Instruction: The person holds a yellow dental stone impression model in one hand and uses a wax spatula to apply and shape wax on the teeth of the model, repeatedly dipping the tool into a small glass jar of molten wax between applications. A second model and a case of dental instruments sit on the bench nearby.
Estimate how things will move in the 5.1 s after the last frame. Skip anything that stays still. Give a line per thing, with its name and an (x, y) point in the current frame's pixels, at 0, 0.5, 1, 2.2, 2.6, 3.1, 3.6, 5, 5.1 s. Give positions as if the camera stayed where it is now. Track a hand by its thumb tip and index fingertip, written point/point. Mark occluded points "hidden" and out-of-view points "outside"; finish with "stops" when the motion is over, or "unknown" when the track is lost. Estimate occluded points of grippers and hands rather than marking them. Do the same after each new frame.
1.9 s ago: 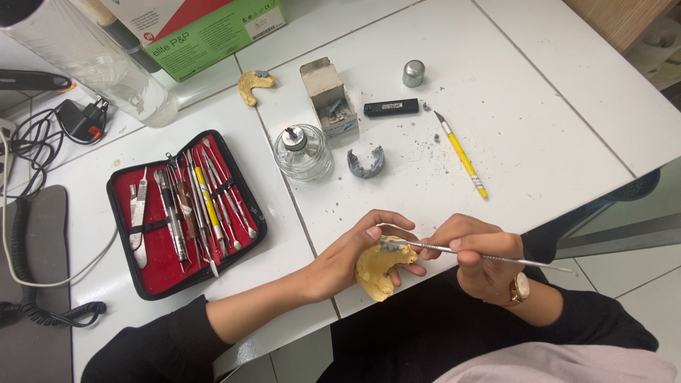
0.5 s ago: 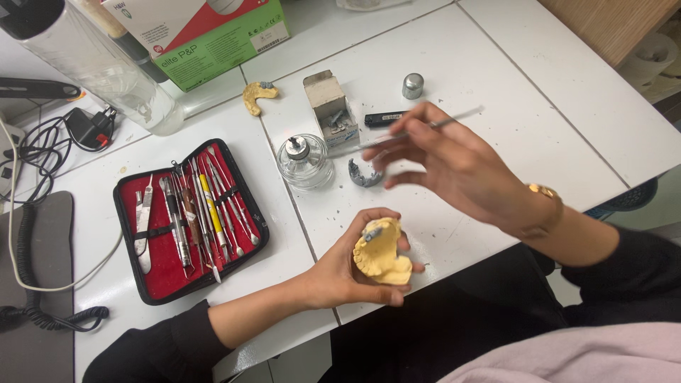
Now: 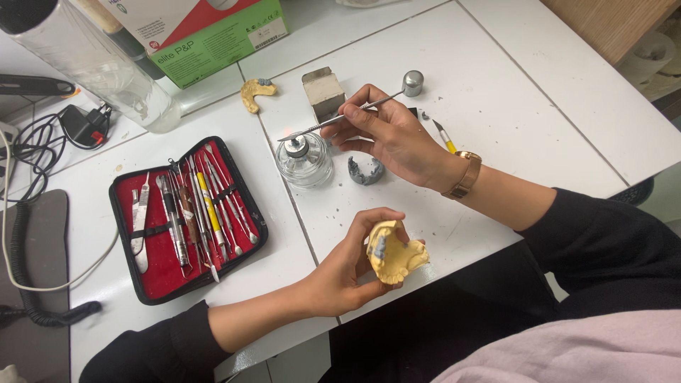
yellow upper dental model with palate: (395, 253) (396, 258) (395, 257) (391, 251) (391, 250) (392, 246) (393, 247) (383, 230) (383, 231)
metal wax spatula: (342, 116) (338, 119) (336, 121) (345, 117) (344, 117) (340, 120) (431, 122) (428, 206) (428, 206)
left hand: (398, 287)/(404, 215) (402, 289)/(403, 224) (400, 292)/(402, 224) (399, 287)/(396, 222) (396, 286)/(400, 221) (363, 286)/(409, 196) (369, 274)/(415, 205) (361, 259)/(374, 181) (361, 260)/(374, 181)
right hand: (353, 109)/(348, 114) (353, 110)/(346, 116) (355, 108)/(342, 118) (361, 104)/(353, 113) (358, 105)/(350, 115) (358, 107)/(349, 116) (434, 131)/(442, 123) (424, 214)/(428, 208) (424, 214)/(428, 210)

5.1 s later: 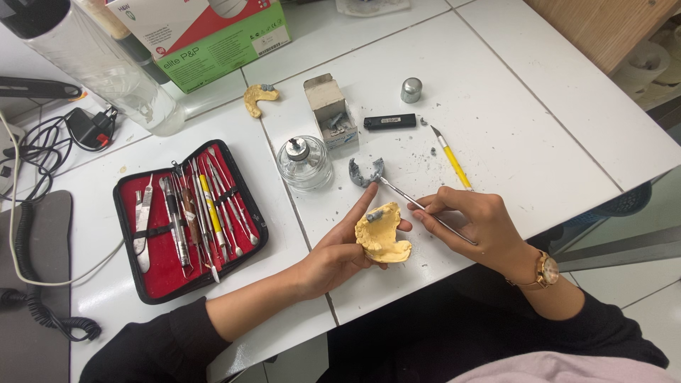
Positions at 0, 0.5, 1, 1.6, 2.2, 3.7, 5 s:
yellow upper dental model with palate: (382, 234) (384, 237) (392, 252) (393, 265) (393, 268) (393, 279) (393, 280)
metal wax spatula: (427, 211) (428, 206) (453, 227) (491, 237) (492, 248) (487, 233) (490, 236)
left hand: (360, 263)/(373, 185) (361, 267)/(382, 186) (372, 287)/(405, 214) (365, 295)/(418, 223) (364, 299)/(418, 224) (369, 305)/(419, 243) (372, 305)/(416, 244)
right hand: (422, 218)/(427, 214) (425, 213)/(435, 207) (446, 232)/(446, 216) (482, 246)/(467, 233) (475, 258)/(461, 245) (474, 242)/(463, 234) (474, 242)/(463, 234)

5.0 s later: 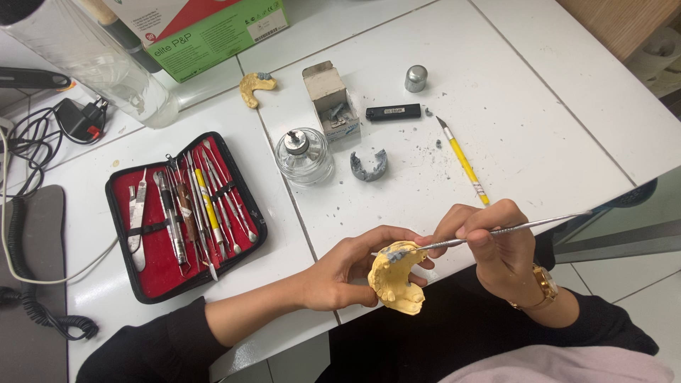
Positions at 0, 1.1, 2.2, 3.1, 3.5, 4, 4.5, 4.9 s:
yellow upper dental model with palate: (396, 277) (396, 276) (396, 276) (396, 276) (394, 277) (383, 250) (382, 259) (382, 259)
metal wax spatula: (497, 232) (497, 228) (497, 228) (497, 230) (501, 222) (506, 198) (457, 207) (370, 157)
left hand: (374, 301)/(420, 239) (374, 301)/(420, 239) (370, 301)/(420, 239) (372, 300)/(421, 239) (361, 299)/(425, 240) (349, 263)/(417, 206) (369, 226)/(419, 232) (372, 227)/(420, 232)
right hand: (480, 239)/(469, 230) (482, 235)/(470, 227) (486, 232)/(473, 227) (484, 236)/(472, 228) (496, 225)/(477, 218) (495, 201)/(498, 187) (427, 205)/(438, 189) (361, 168)/(377, 159)

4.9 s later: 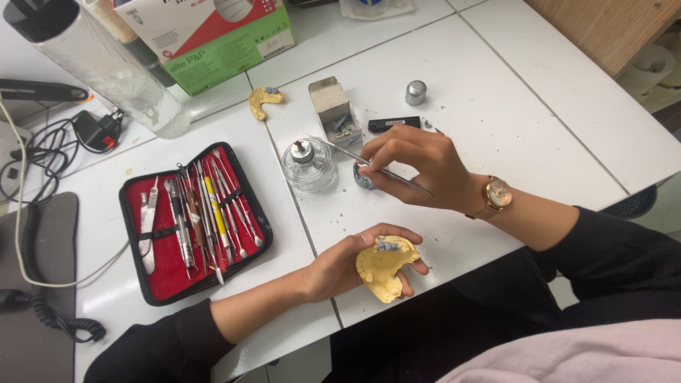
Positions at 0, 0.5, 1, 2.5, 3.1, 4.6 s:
yellow upper dental model with palate: (384, 266) (387, 266) (396, 259) (373, 229) stops
metal wax spatula: (372, 166) (362, 165) (361, 163) (359, 161) (359, 159) (366, 160)
yellow horseshoe-shaped lower dental model: (264, 99) (264, 99) (264, 99) (263, 112) (233, 68) (313, 243)
left hand: (375, 234)/(421, 240) (378, 235)/(422, 239) (408, 297)/(416, 226) (272, 124)/(256, 112) (232, 64)/(225, 62) (316, 240)/(309, 229)
right hand: (364, 177)/(379, 168) (356, 177)/(360, 168) (358, 175)/(360, 167) (356, 173)/(357, 169) (358, 174)/(361, 168) (362, 172)/(365, 167)

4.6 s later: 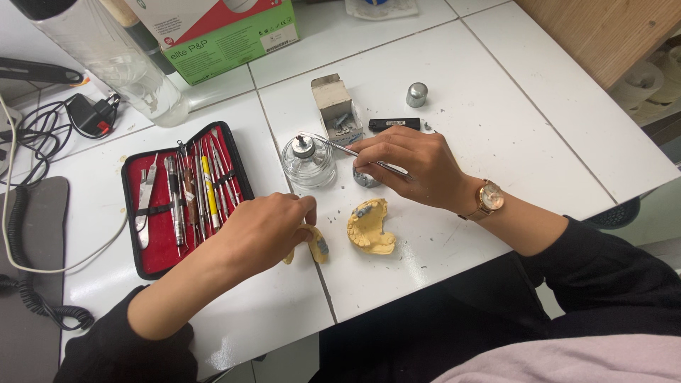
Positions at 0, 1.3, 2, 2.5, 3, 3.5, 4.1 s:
yellow upper dental model with palate: (370, 227) (394, 257) (388, 250) (394, 282) (393, 274) (393, 276) (393, 270)
metal wax spatula: (365, 159) (358, 157) (407, 165) (424, 225) (413, 223) (412, 232) (426, 225)
yellow horseshoe-shaped lower dental model: (309, 238) (308, 223) stops
curved blue-grey wax piece: (367, 177) (367, 177) (367, 177) (367, 177) (375, 181) (381, 190) (380, 191)
left hand: (311, 236)/(304, 225) (402, 294)/(394, 221) (403, 287)/(395, 219) (399, 314)/(412, 256) (401, 309)/(407, 246) stops
right hand: (360, 170)/(364, 165) (360, 170)/(363, 165) (394, 172)/(391, 158) (415, 226)/(422, 217) (403, 224)/(412, 217) (402, 232)/(411, 226) (415, 227)/(423, 219)

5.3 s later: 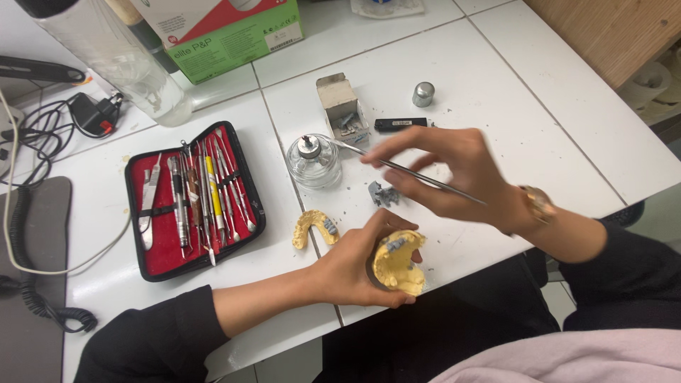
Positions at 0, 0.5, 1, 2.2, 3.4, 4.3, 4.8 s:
metal wax spatula: (404, 170) (480, 238) (499, 256) (501, 256) (503, 263) (504, 269) (504, 270)
left hand: (409, 302)/(411, 229) (407, 305)/(412, 226) (404, 302)/(411, 234) (404, 298)/(415, 241) (403, 297)/(422, 247) stops
right hand: (390, 175)/(380, 158) (457, 247)/(448, 235) (466, 265)/(455, 244) (472, 268)/(459, 252) (477, 276)/(463, 258) stops

